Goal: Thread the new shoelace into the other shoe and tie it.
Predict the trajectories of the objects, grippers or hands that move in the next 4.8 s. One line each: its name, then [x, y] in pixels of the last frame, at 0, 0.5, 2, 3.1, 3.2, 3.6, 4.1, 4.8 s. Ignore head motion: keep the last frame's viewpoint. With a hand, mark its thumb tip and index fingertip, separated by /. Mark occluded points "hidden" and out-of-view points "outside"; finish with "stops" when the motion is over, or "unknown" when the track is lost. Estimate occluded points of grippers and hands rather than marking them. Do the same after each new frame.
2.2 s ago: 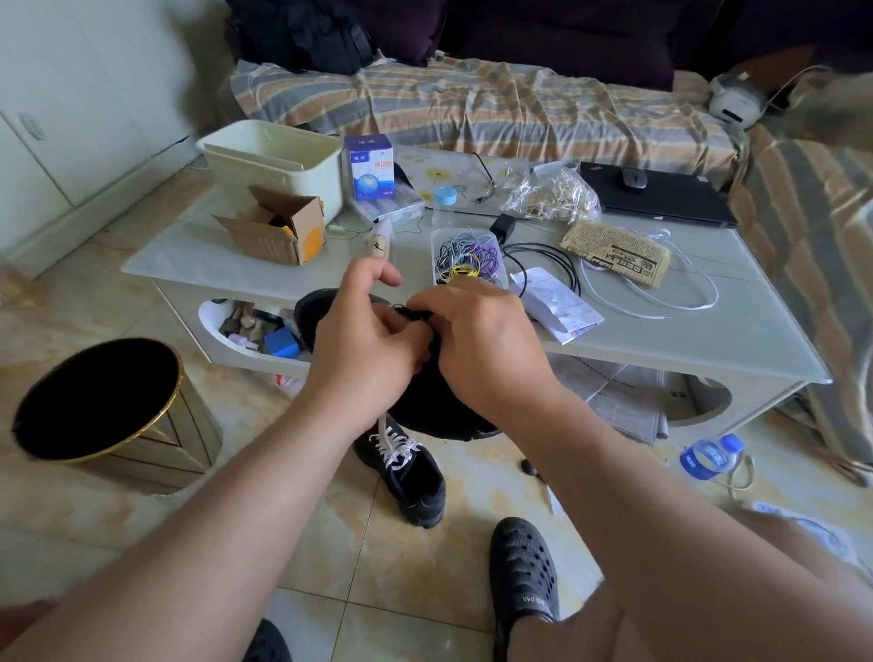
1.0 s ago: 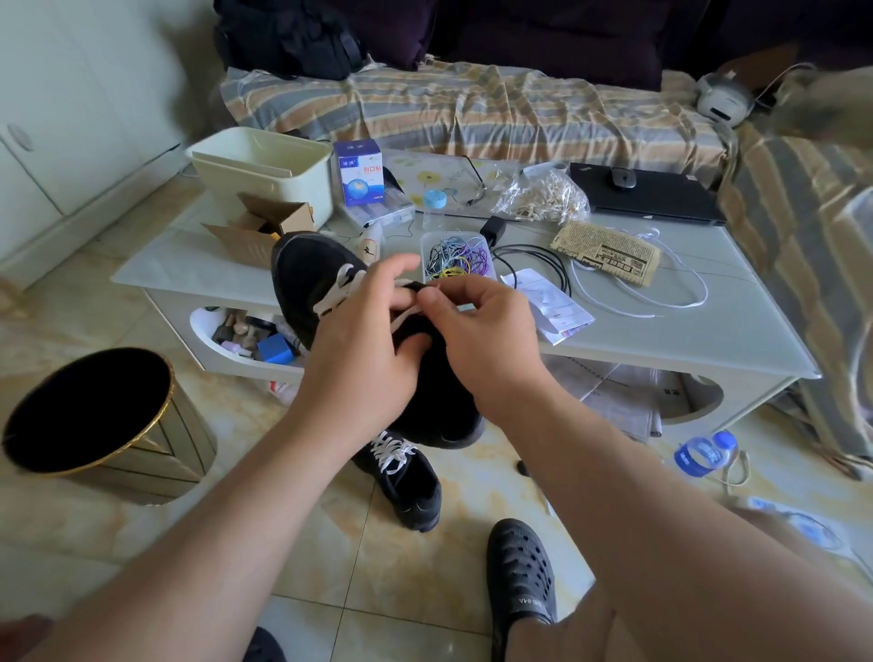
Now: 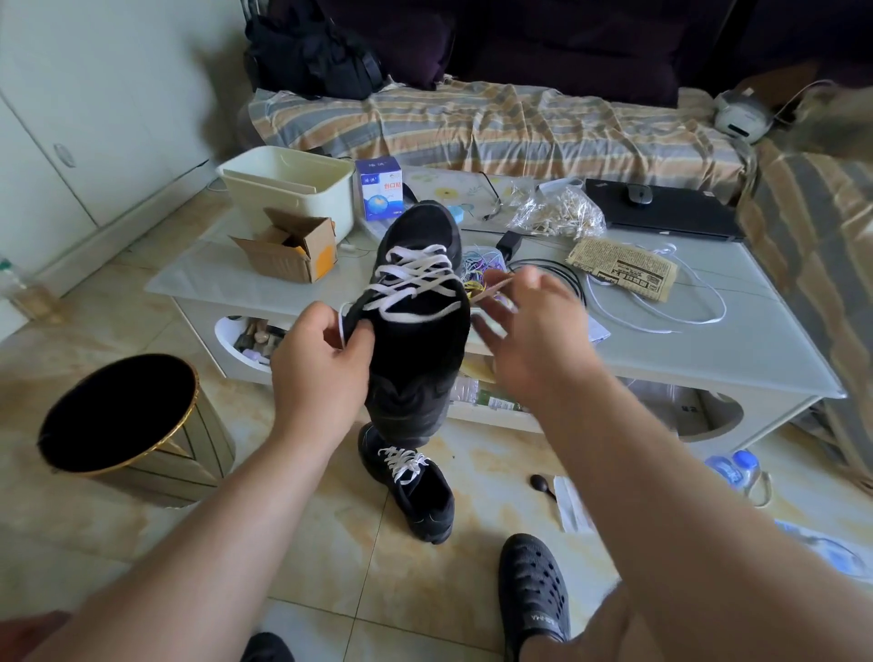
black sneaker: [412, 319] [418, 333] [509, 527] [493, 540] [493, 538] [505, 536] [501, 539] [497, 539]
white shoelace: [413, 283] [421, 292] [515, 509] [494, 524] [494, 523] [509, 519] [504, 521] [499, 522]
left hand: [360, 322]/[334, 353] [362, 330]/[334, 361] [484, 517]/[482, 521] [472, 498]/[482, 495] [480, 494]/[484, 493] [483, 500]/[486, 502] [479, 489]/[483, 491] [481, 514]/[497, 513]
right hand: [519, 277]/[503, 283] [458, 312]/[484, 317] [561, 538]/[559, 545] [508, 505]/[496, 503] [510, 506]/[498, 504] [533, 509]/[527, 513] [531, 511]/[526, 515] [519, 521]/[506, 517]

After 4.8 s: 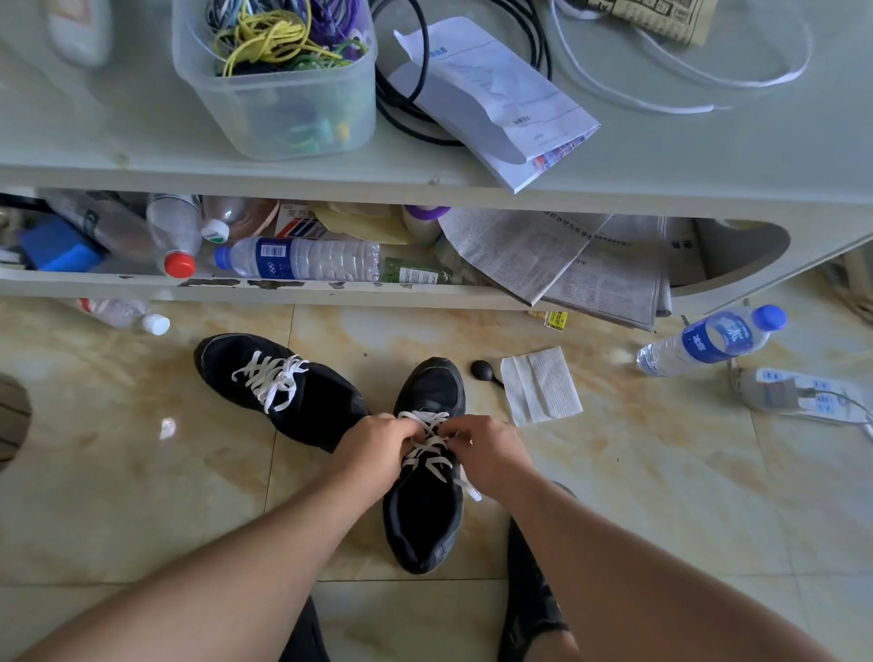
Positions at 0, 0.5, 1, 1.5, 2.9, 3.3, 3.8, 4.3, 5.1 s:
black sneaker: [426, 465] [431, 447] [437, 445] [433, 459] [432, 454] [432, 448] [428, 446] [438, 451] [436, 450]
white shoelace: [428, 442] [434, 434] [442, 421] [440, 436] [444, 427] [440, 424] [431, 421] [443, 426] [440, 425]
left hand: [403, 437]/[425, 430] [406, 422]/[411, 425] [396, 438]/[416, 426] [420, 424]/[434, 418] [421, 412]/[424, 419] [410, 423]/[423, 421] [409, 426]/[416, 411] [415, 423]/[418, 430] [397, 428]/[419, 417]
right hand: [455, 437]/[438, 434] [457, 426]/[450, 427] [467, 421]/[464, 417] [464, 418]/[448, 416] [456, 447]/[463, 433] [455, 444]/[461, 437] [448, 426]/[439, 420] [470, 417]/[460, 423] [478, 428]/[465, 430]

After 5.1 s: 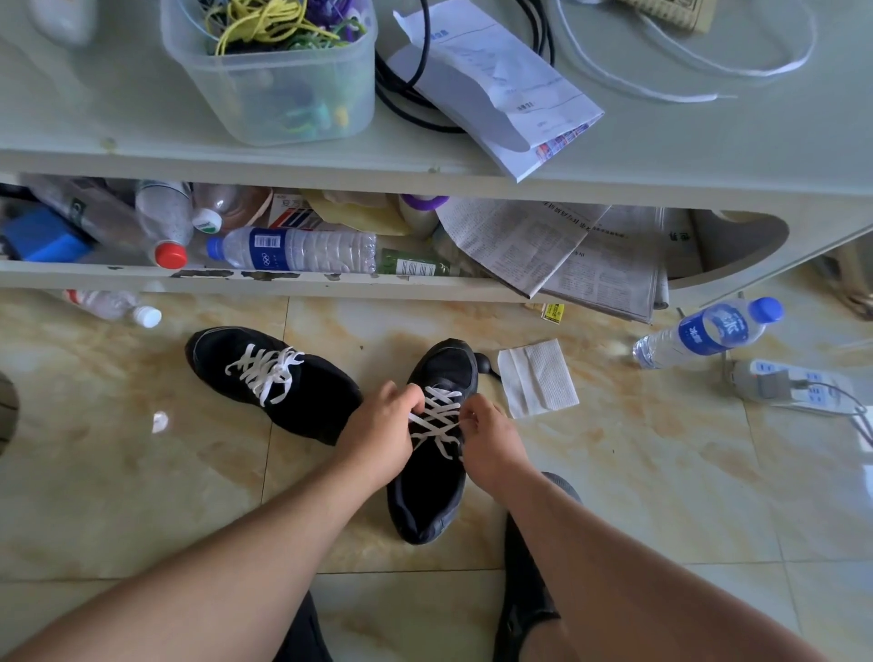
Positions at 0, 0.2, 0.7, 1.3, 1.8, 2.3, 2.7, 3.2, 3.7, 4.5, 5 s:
black sneaker: [434, 442] [435, 442] [434, 442] [432, 449] [437, 470] [430, 437] [441, 420] [435, 434] [438, 425] [426, 436] [421, 433]
white shoelace: [438, 418] [439, 417] [438, 415] [436, 425] [434, 439] [437, 403] [441, 392] [441, 407] [438, 401] [426, 410] [423, 407]
left hand: [394, 421]/[417, 409] [383, 428]/[409, 404] [416, 444]/[414, 427] [405, 439]/[417, 437] [395, 480]/[411, 477] [399, 414]/[409, 419] [394, 408]/[402, 415] [425, 424]/[415, 421] [402, 416]/[399, 418] [405, 418]/[397, 427] [407, 414]/[404, 412]
right hand: [475, 421]/[463, 423] [474, 418]/[461, 414] [445, 437]/[444, 431] [461, 439]/[453, 446] [457, 466]/[452, 460] [447, 423]/[443, 432] [462, 401]/[455, 409] [458, 411]/[456, 420] [472, 409]/[472, 376] [451, 431]/[464, 412] [451, 427]/[460, 415]

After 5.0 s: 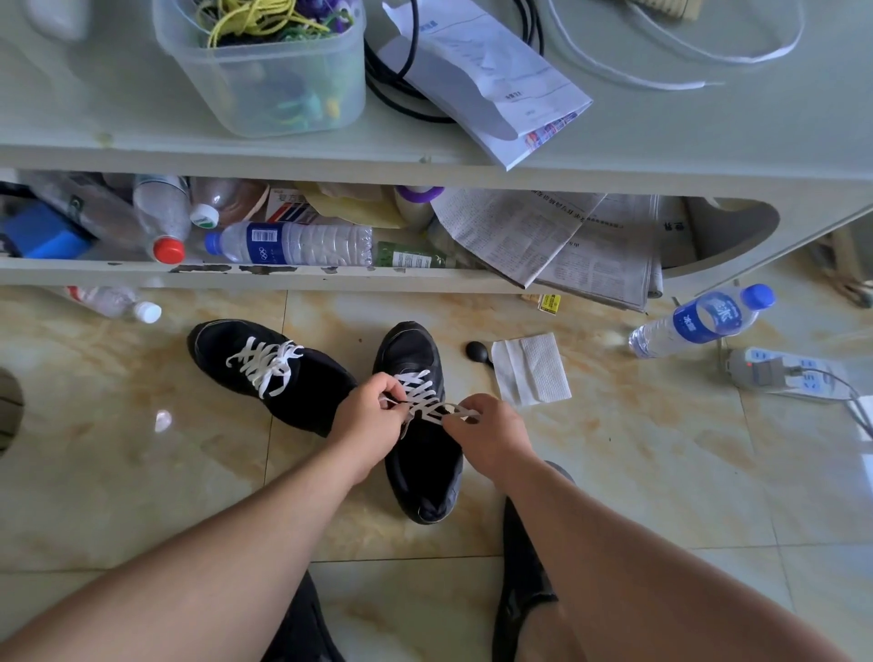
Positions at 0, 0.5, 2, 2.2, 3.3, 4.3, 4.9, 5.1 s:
black sneaker: [419, 423] [414, 424] [435, 408] [445, 430] stops
white shoelace: [420, 397] [412, 404] [437, 387] [449, 407] stops
left hand: [405, 405]/[402, 402] [404, 462]/[389, 451] [271, 374]/[283, 362] [275, 379]/[293, 366] [428, 408]/[425, 423] [438, 406]/[455, 414] [418, 385]/[427, 401] [405, 359]/[416, 372]
right hand: [448, 416]/[457, 405] [445, 444]/[453, 445] [551, 417]/[536, 411] [551, 418]/[549, 412] [473, 402]/[466, 426] [448, 406]/[457, 414] [443, 391]/[439, 395] [465, 370]/[453, 392]

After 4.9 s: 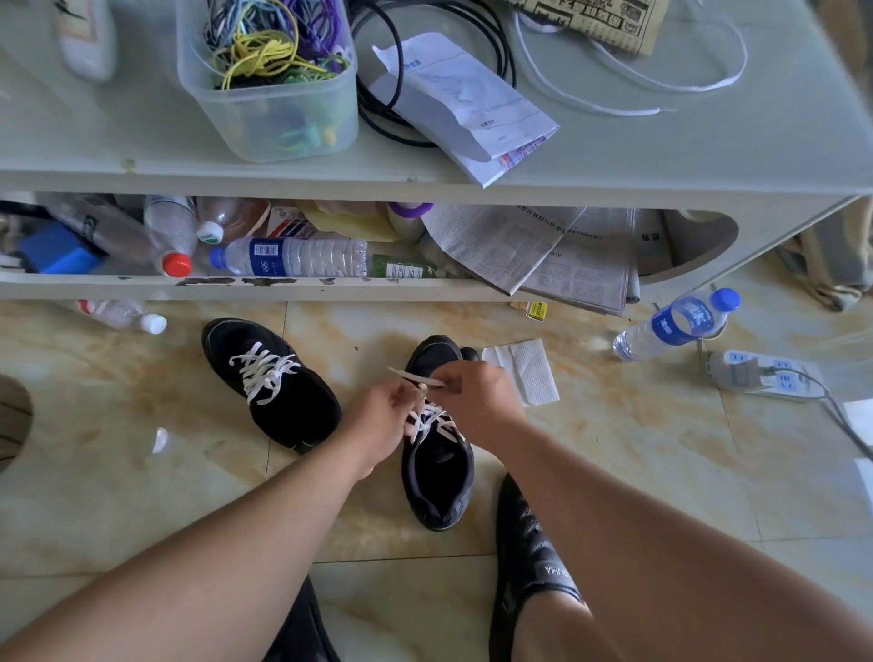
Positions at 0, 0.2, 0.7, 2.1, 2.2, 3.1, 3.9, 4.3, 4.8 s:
white shoelace: [431, 411] [436, 407] [436, 411] [443, 410] [438, 409] [450, 400] [445, 402] [443, 401] [441, 429]
left hand: [411, 388]/[420, 402] [398, 362]/[409, 375] [427, 419]/[431, 403] [381, 378]/[398, 385] [391, 355]/[410, 360] [450, 403]/[447, 419] [429, 395]/[432, 404] [424, 404]/[429, 422] [395, 438]/[387, 458]
right hand: [435, 392]/[430, 396] [455, 372]/[444, 393] [499, 403]/[490, 409] [445, 407]/[440, 421] [438, 414]/[435, 411] [449, 404]/[456, 400] [446, 417]/[441, 404] [435, 417]/[430, 408] [475, 446]/[471, 455]

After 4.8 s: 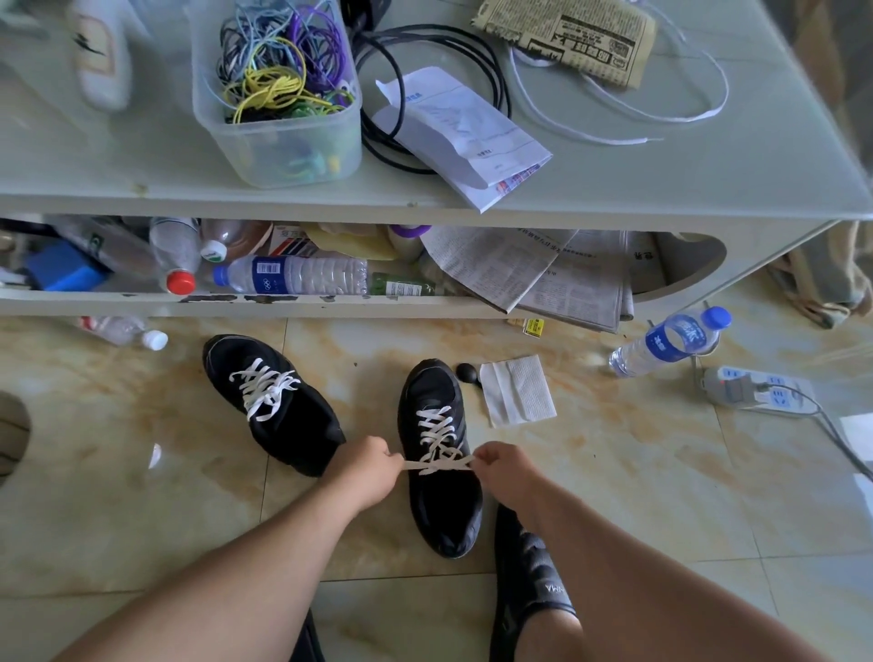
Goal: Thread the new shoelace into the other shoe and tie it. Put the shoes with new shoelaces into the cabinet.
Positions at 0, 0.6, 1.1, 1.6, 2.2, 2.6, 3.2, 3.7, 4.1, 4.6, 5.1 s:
black sneaker: [439, 457] [439, 458] [379, 478] [376, 510] [377, 455] [373, 448] [347, 452] hidden hidden hidden hidden
black sneaker: [276, 403] [272, 405] [270, 402] [377, 400] [446, 432] [443, 436] [416, 436] [75, 551] hidden hidden hidden
white shoelace: [439, 445] [439, 444] [377, 462] [377, 525] [375, 434] [370, 433] [337, 416] hidden hidden hidden hidden
left hand: [393, 454]/[385, 475] [327, 434]/[317, 431] [320, 441]/[302, 436] [361, 519]/[369, 504] [376, 541]/[381, 523] [362, 511]/[340, 502] [341, 484]/[346, 456] unknown
right hand: [473, 463]/[469, 472] [458, 499]/[467, 455] [410, 469]/[394, 419] [405, 499]/[424, 472] [448, 527]/[466, 509] [451, 493]/[469, 491] [430, 471]/[442, 404] outside/[210, 505] unknown

